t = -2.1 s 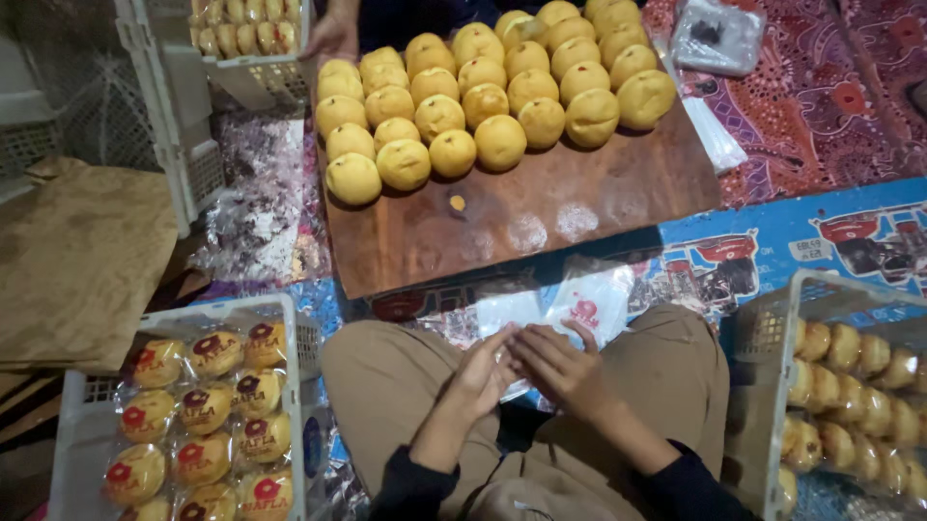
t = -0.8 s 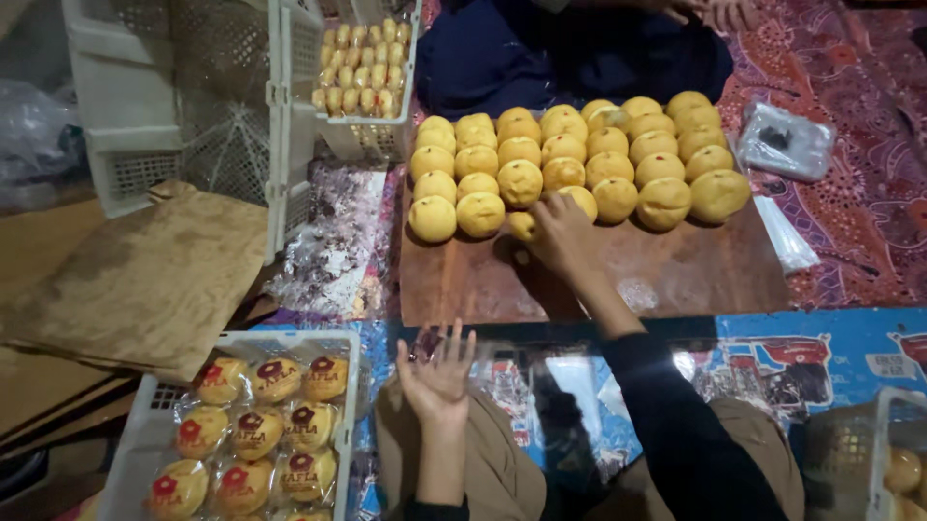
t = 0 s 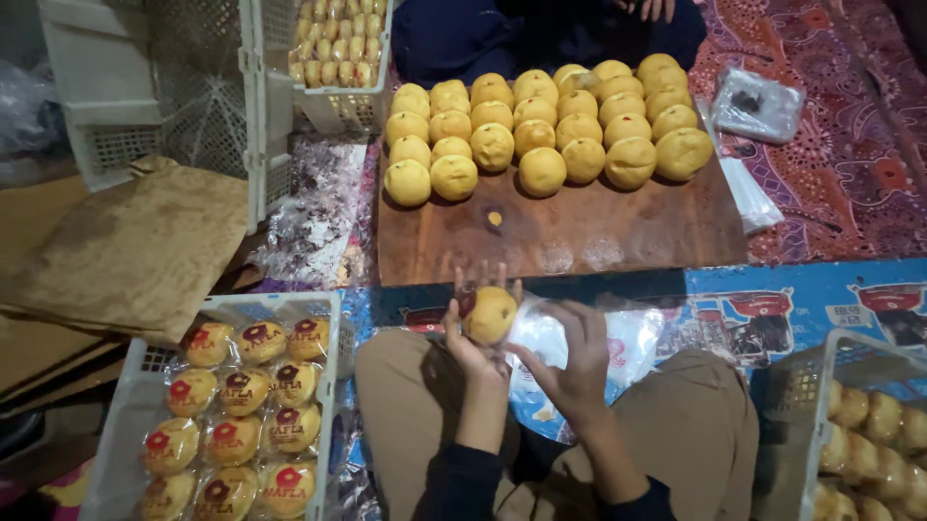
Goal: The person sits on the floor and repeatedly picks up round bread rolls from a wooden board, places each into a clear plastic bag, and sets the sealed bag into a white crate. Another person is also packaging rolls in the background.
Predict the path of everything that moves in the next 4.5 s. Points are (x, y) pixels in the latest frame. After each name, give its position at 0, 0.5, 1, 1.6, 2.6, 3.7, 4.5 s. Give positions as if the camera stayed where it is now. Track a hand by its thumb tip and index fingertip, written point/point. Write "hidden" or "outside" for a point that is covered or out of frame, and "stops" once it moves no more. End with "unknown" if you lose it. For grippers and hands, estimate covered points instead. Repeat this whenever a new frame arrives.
round yellow bread roll: (490, 314) (542, 401) (510, 387) (469, 433) (504, 401) (501, 418) (474, 417)
clear plastic bag with logo: (492, 317) (540, 389) (513, 383) (466, 414) (504, 397) (499, 409) (474, 414)
left hand: (457, 304)/(466, 268) (535, 348)/(550, 340) (501, 348)/(507, 340) (429, 368)/(412, 348) (506, 422)/(496, 385) (482, 403)/(482, 406) (432, 373)/(437, 379)
right hand: (510, 346)/(529, 311) (537, 334)/(551, 316) (568, 327)/(570, 301) (483, 360)/(485, 337) (568, 384)/(530, 379) (515, 362)/(511, 363) (500, 366)/(496, 373)

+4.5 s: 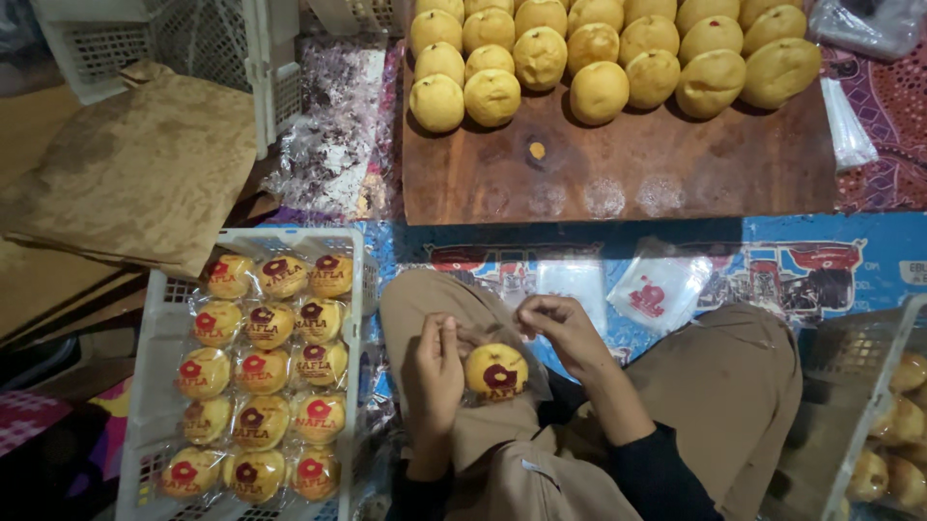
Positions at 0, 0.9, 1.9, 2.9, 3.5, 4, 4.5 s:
round yellow bread roll: (495, 372) (504, 264) hidden hidden (493, 261) stops
round yellow bread roll: (652, 78) (652, 78) (662, 53) (536, 273) (602, 381) (579, 372) (499, 266)
clear plastic bag with logo: (495, 369) (504, 264) hidden hidden (493, 261) stops
clear plastic bag with logo: (571, 287) (564, 295) (491, 223) (529, 266) (588, 361) (572, 359) (490, 257)
left hand: (451, 321)/(456, 327) (496, 249)/(481, 252) (473, 216)/(475, 206) (500, 251)/(501, 217) (561, 307)/(567, 285) (550, 315)/(554, 296) (465, 289)/(465, 265)
right hand: (523, 315)/(518, 322) (582, 280)/(582, 266) (605, 140)/(627, 108) (552, 302)/(569, 273) (593, 317)/(597, 293) (574, 326)/(578, 309) (546, 329)/(592, 258)

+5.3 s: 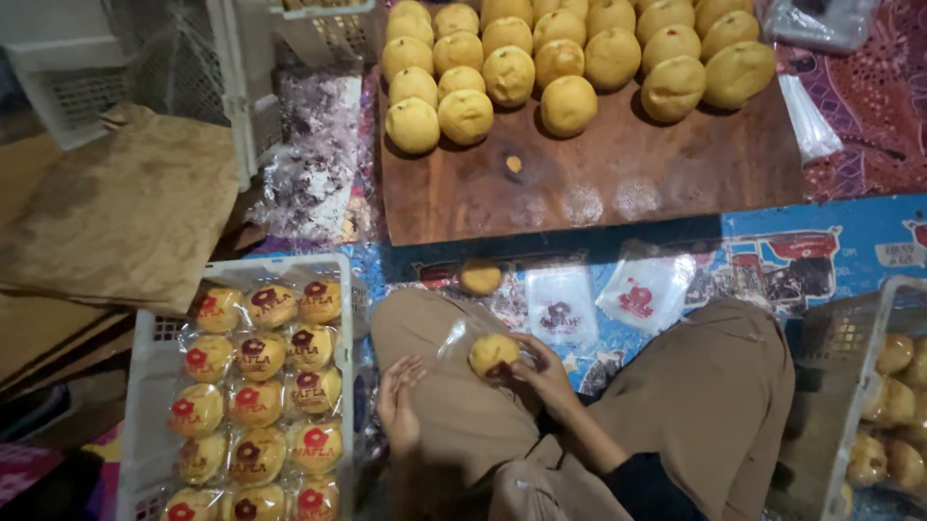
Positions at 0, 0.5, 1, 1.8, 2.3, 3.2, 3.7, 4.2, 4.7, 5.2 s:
round yellow bread roll: (494, 356) (485, 375) (462, 373) (486, 271) (475, 274) stops
round yellow bread roll: (611, 58) (611, 58) (611, 58) (611, 58) (611, 58) (576, 248) (507, 235) (535, 268) (580, 371) (565, 383)
clear plastic bag with logo: (484, 352) (485, 369) (461, 369) (486, 271) (475, 274) stops
clear plastic bag with logo: (559, 307) (559, 307) (559, 307) (555, 295) (602, 285) (493, 229) (494, 230) (535, 273) (577, 363) (564, 374)
left hand: (406, 378)/(407, 357) (466, 356)/(473, 347) (424, 333)/(432, 331) (478, 262)/(459, 255) (595, 285)/(597, 252) (464, 225)/(481, 205) (500, 250)/(502, 205) (507, 264)/(522, 250) (567, 322)/(581, 310) (561, 323)/(565, 318)
right hand: (515, 360)/(514, 337) (502, 393)/(500, 351) (494, 320)/(489, 323) (560, 283)/(561, 282) (599, 287)/(606, 256) (588, 272)/(606, 221) (518, 286)/(564, 230) (560, 319)/(545, 293) (591, 312)/(608, 294) (578, 325)/(579, 309)

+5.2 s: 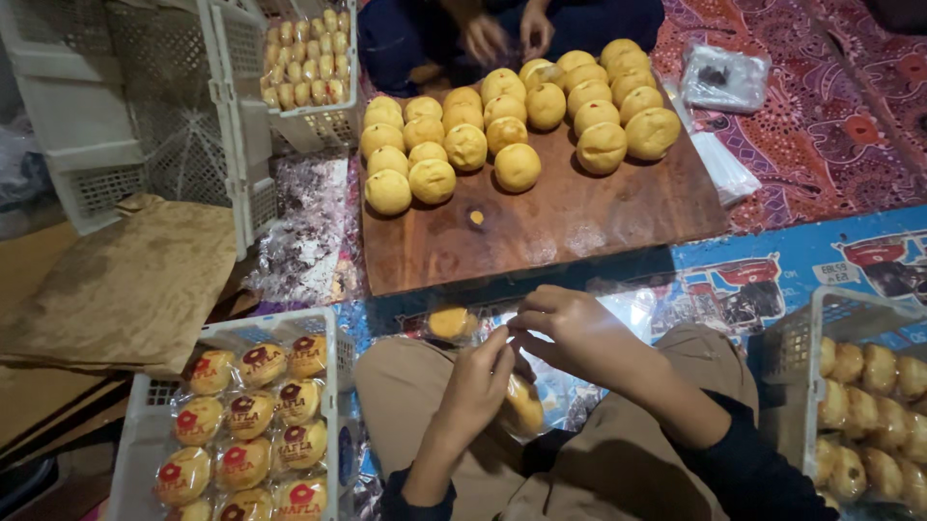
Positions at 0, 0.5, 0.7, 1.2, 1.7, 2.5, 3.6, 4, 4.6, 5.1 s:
round yellow bread roll: hidden hidden (432, 326) hidden hidden (595, 352) (869, 519) (869, 519) (869, 519) hidden
round yellow bread roll: (450, 321) (450, 321) (450, 321) (450, 321) (450, 321) (628, 349) outside outside outside hidden
round yellow bread roll: (521, 407) (444, 306) (477, 325) (439, 408) (428, 367) (605, 364) outside outside outside hidden
clear plastic bag with logo: hidden hidden (432, 326) hidden hidden (595, 352) (869, 519) (869, 519) (869, 519) hidden
clear plastic bag with logo: (450, 321) (450, 321) (450, 321) (450, 321) (450, 321) (628, 349) outside outside outside hidden
clear plastic bag with logo: (520, 398) (444, 306) (477, 321) (439, 402) (430, 367) (604, 364) outside outside outside hidden
left hand: (511, 350)/(515, 345) (437, 335)/(429, 310) (446, 374)/(408, 348) (404, 376)/(406, 381) (404, 360)/(397, 366) (604, 372)/(596, 333) (525, 340)/(528, 322) (526, 337)/(535, 321) (512, 354)/(516, 346) (460, 389)/(460, 375)
right hand: (523, 347)/(522, 332) (542, 356)/(545, 291) (466, 348)/(481, 311) (468, 357)/(463, 363) (498, 355)/(502, 359) (618, 387)/(629, 331) outside outside outside (543, 330)/(540, 313)

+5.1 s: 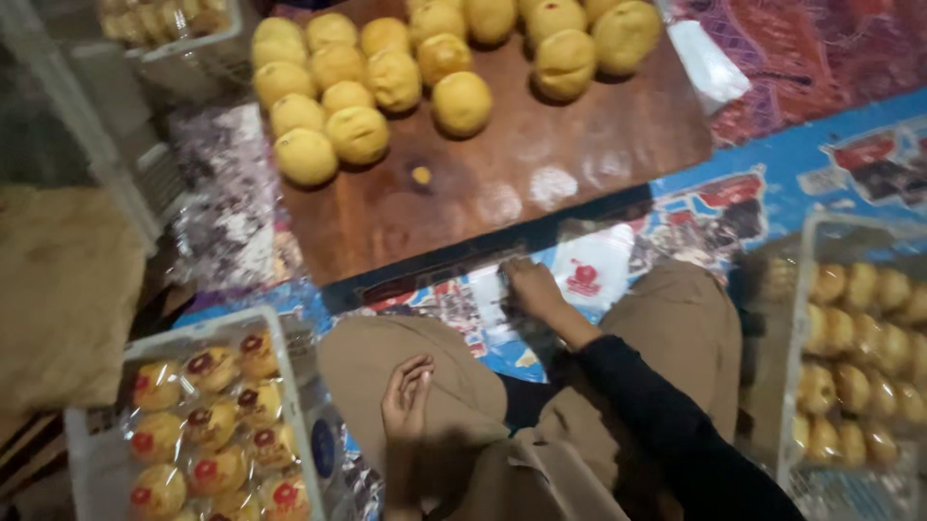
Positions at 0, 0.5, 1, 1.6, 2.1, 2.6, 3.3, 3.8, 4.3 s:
round yellow bread roll: (490, 17) (490, 17) (490, 17) (514, 89) (405, 294) (465, 365) (454, 399) (461, 407) (455, 400)
clear plastic bag with logo: (500, 297) (493, 316) (447, 284) (362, 268) (399, 292) (462, 358) (455, 395) stops
left hand: (424, 377)/(422, 360) (490, 320)/(477, 310) (408, 269)/(417, 246) (307, 273)/(333, 249) (357, 314)/(352, 267) (428, 347)/(425, 328) (418, 388)/(427, 378) (429, 391)/(433, 387) (414, 392)/(425, 380)
right hand: (508, 292)/(502, 274) (512, 330)/(506, 324) (485, 312)/(478, 288) (491, 105)/(515, 64) (405, 346)/(422, 296) (429, 361)/(425, 337) (486, 339)/(489, 329) (449, 406)/(431, 388) (508, 332)/(510, 306)

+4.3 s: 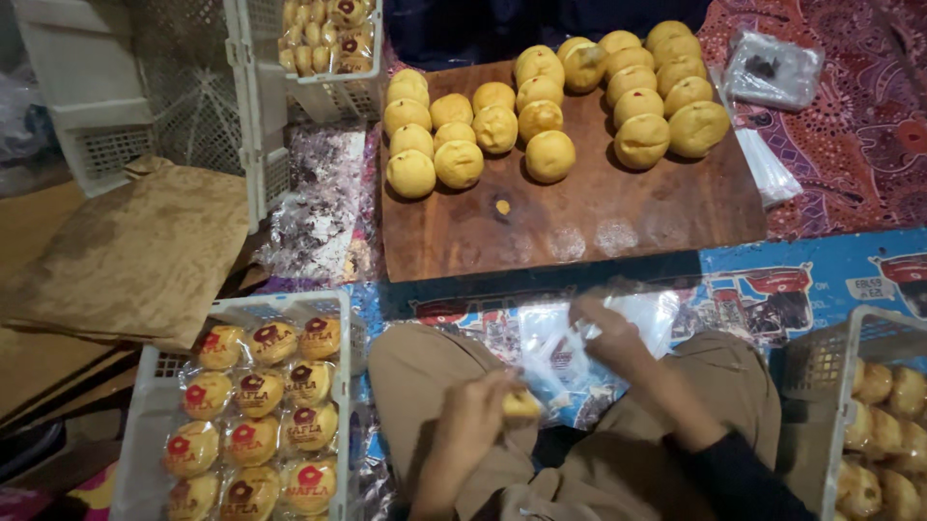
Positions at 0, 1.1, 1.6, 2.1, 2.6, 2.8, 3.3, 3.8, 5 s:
round yellow bread roll: (520, 405) (444, 343) (486, 315) stops
round yellow bread roll: (458, 164) (458, 164) (458, 164) (458, 164) (462, 174) (495, 201) (486, 309) (538, 400) (523, 366)
clear plastic bag with logo: (520, 401) (446, 343) (486, 316) stops
clear plastic bag with logo: (550, 347) (550, 347) (546, 338) (601, 297) (378, 309) (390, 310) (481, 307) (548, 399) (539, 363)
left hand: (496, 378)/(504, 373) (424, 359)/(421, 364) (475, 312)/(464, 306) (608, 361)/(616, 339) (356, 312)/(366, 305) (367, 309)/(382, 300) (443, 306)/(450, 272) (508, 340)/(515, 320) (502, 351)/(512, 346)
right hand: (584, 348)/(592, 322) (490, 348)/(486, 356) (557, 323)/(557, 317) (589, 339)/(591, 309) (463, 187)/(471, 137) (485, 213)/(506, 184) (478, 344)/(504, 294) (537, 354)/(533, 338) (587, 365)/(588, 343)

